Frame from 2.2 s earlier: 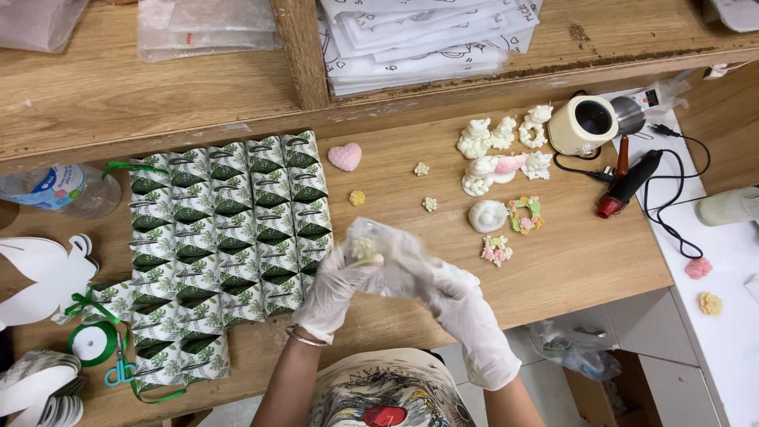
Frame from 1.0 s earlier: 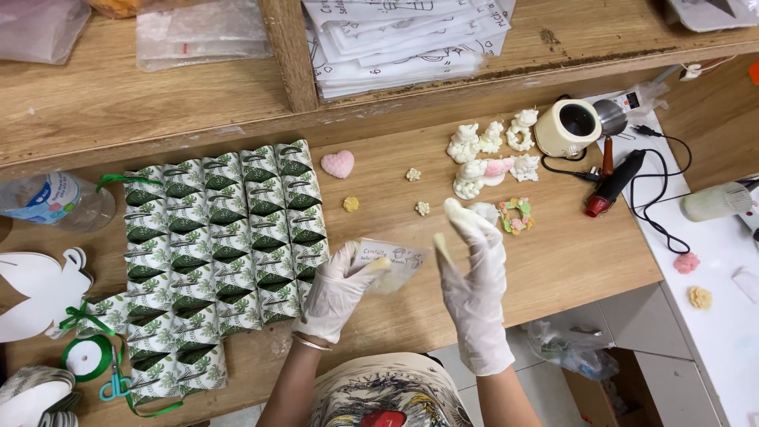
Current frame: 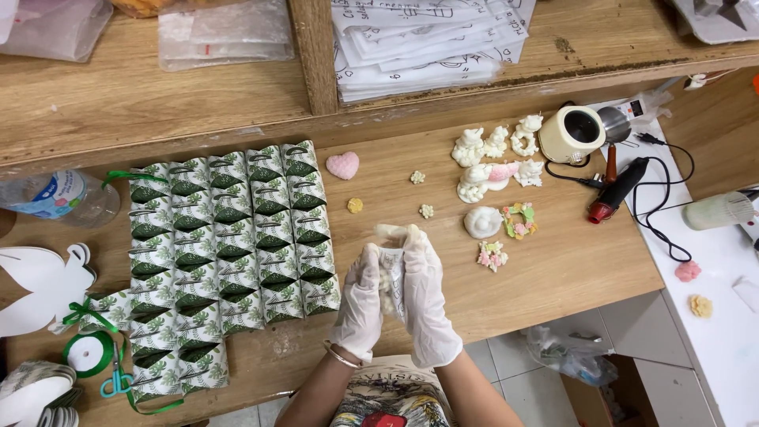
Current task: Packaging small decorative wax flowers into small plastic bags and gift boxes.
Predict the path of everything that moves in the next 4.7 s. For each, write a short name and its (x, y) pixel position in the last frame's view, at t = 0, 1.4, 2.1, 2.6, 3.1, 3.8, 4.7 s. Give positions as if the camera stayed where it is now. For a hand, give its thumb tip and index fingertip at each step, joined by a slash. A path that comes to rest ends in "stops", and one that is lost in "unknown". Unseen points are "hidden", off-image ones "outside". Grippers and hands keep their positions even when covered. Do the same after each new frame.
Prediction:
small printed plastic bag: (393, 280) (278, 309) hidden hidden (319, 287) (422, 278) (401, 267)
cream wax flower: hidden hidden hidden hidden (327, 308) (424, 298) hidden
leaf-print folding gift box with white inside: (43, 292) (43, 292) (88, 280) (74, 281) outside (340, 238) (404, 271)
left hand: (370, 254)/(385, 267) (231, 324)/(236, 324) (28, 308)/(15, 314) outside outside (295, 229)/(294, 213) (388, 271)/(372, 259)
right hand: (415, 230)/(387, 234) (298, 312)/(292, 302) unknown

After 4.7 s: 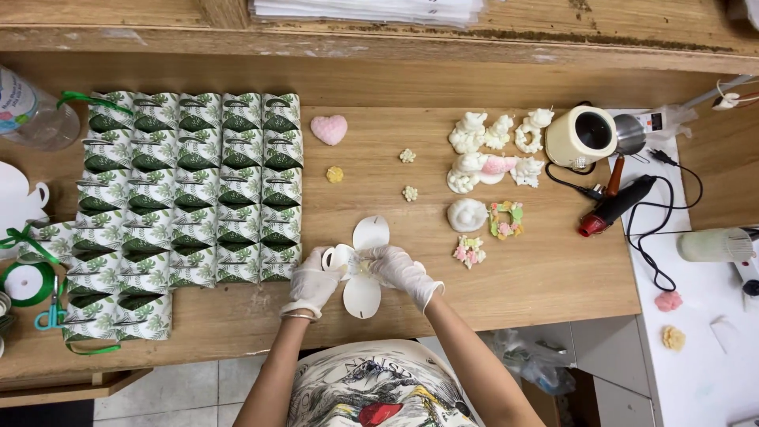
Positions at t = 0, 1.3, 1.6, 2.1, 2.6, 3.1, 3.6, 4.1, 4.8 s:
small printed plastic bag: (362, 264) (377, 266) hidden hidden hidden hidden hidden hidden hidden
leaf-print folding gift box with white inside: (364, 268) (367, 266) (363, 262) (362, 261) (359, 272) (366, 276) (370, 282) (373, 278) (376, 280)
left hand: (345, 267)/(331, 252) (362, 275)/(349, 236) (363, 275)/(357, 241) (367, 276)/(353, 243) (335, 263)/(313, 236) (363, 275)/(360, 263) (365, 280)/(368, 273) (359, 277)/(362, 272) (369, 283)/(371, 272)
right hand: (368, 258)/(360, 254) (396, 272)/(390, 255) (377, 276)/(373, 256) (374, 286)/(370, 261) (381, 286)/(372, 261) (381, 278)/(370, 260) (379, 283)/(369, 264) (377, 283)/(372, 268) (407, 279)/(420, 251)

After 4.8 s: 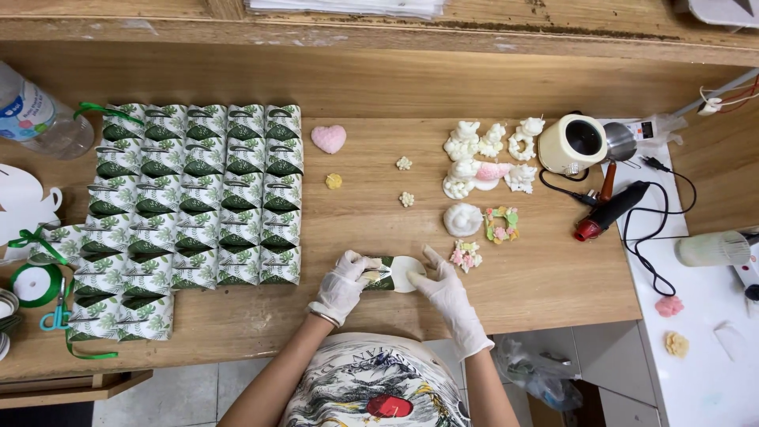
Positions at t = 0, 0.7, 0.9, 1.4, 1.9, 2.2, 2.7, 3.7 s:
leaf-print folding gift box with white inside: (382, 274) (381, 276) (372, 277) (376, 291) (241, 312) (222, 298) (219, 297) (213, 311)
white petal-shaped gift box blank: (20, 211) (20, 211) (20, 211) (20, 211) (20, 211) (20, 211) (20, 211) outside
left hand: (375, 277)/(376, 266) (378, 281)/(376, 266) (374, 293)/(364, 260) (342, 334)/(331, 319) (259, 367)/(245, 359) (216, 372)/(197, 362) (151, 368)/(149, 356) outside
right hand: (412, 273)/(424, 247) (382, 280)/(378, 266) (379, 280)/(380, 271) (378, 291)/(377, 284) (249, 314)/(243, 304) (228, 305)/(223, 294) (223, 307)/(218, 290) (283, 318)/(279, 305)

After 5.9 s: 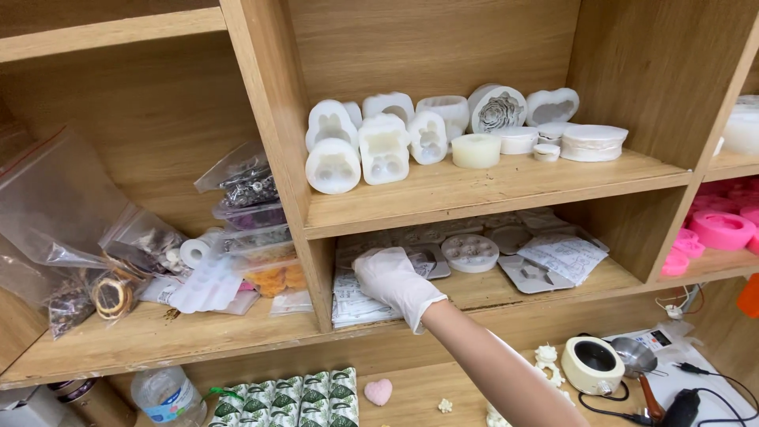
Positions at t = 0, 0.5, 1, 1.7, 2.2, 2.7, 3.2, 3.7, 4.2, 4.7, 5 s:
small printed plastic bag: hidden (355, 256) (379, 262) outside outside outside outside outside outside outside outside
right hand: (364, 273)/(371, 273) (356, 269)/(370, 255) (410, 275)/(416, 268) outside outside outside outside outside outside outside outside

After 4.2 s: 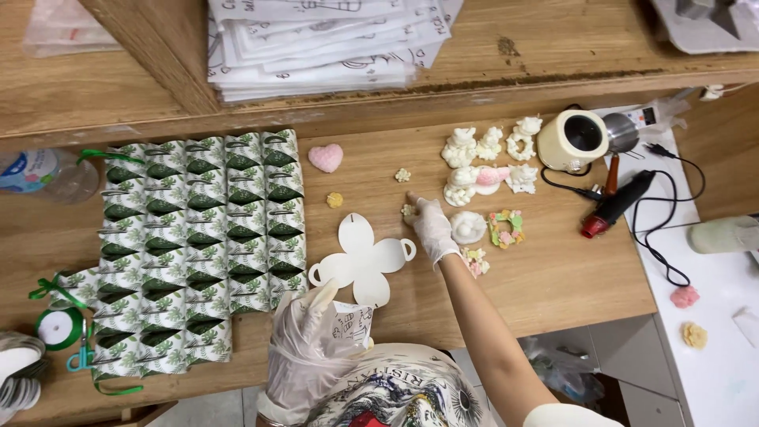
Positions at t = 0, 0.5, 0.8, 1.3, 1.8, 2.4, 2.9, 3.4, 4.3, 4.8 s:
small printed plastic bag: (349, 326) (345, 305) (355, 311) (359, 327) (368, 330) (381, 311) (389, 314) (356, 292) stops
cream wax flower: (408, 211) (394, 245) (374, 317) (368, 347) (379, 331) (384, 325) (360, 336) (345, 310) (345, 303) (345, 300)
cream wax flower: (402, 176) (402, 176) (402, 176) (402, 176) (402, 176) (402, 176) (402, 176) (402, 176) (411, 163) (405, 212)
left hand: (371, 348)/(333, 283) (367, 327)/(328, 265) (368, 330)/(345, 262) (375, 352)/(350, 274) (353, 387)/(330, 267) (359, 320)/(375, 298) (346, 307)/(365, 322) (331, 304)/(349, 286) unknown
right hand: (411, 220)/(410, 196) (395, 256)/(401, 229) (381, 320)/(381, 290) (385, 345)/(381, 322) (403, 333)/(400, 325) (409, 310)/(411, 292) (379, 349)/(379, 313) (417, 293)/(404, 276) (401, 171)/(410, 156) (397, 226)/(399, 193)

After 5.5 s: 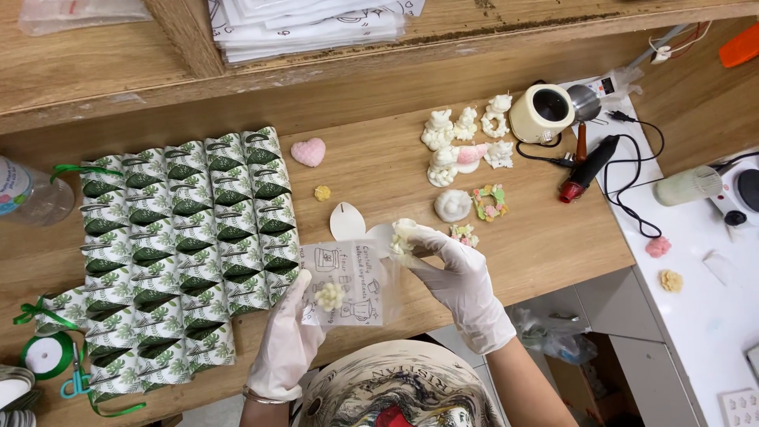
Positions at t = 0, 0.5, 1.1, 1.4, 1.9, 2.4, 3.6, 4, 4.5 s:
small printed plastic bag: (346, 282) (336, 284) (338, 283) (348, 292) (365, 305) (384, 306) (369, 262) (393, 256) (382, 262)
cream wax flower: (330, 297) (319, 296) (324, 295) (342, 308) (363, 306) (370, 307) (354, 285) (393, 285) (386, 289)
cream wax flower: (402, 238) (399, 255) (373, 280) (372, 272) (363, 286) (362, 291) (336, 268) (373, 277) (364, 290)
left hand: (301, 277)/(322, 266) (291, 283)/(310, 270) (322, 300)/(321, 283) (343, 309)/(344, 276) (369, 322)/(371, 286) (385, 325)/(386, 295) (304, 262)/(356, 242) (350, 277)/(363, 238) (366, 260)/(376, 254)
right hand: (404, 258)/(409, 232) (391, 269)/(398, 238) (377, 294)/(379, 264) (380, 292)/(388, 263) (376, 291)/(378, 270) (391, 310)/(375, 285) (409, 276)/(403, 251) (432, 257)/(427, 258) (429, 245)/(446, 207)

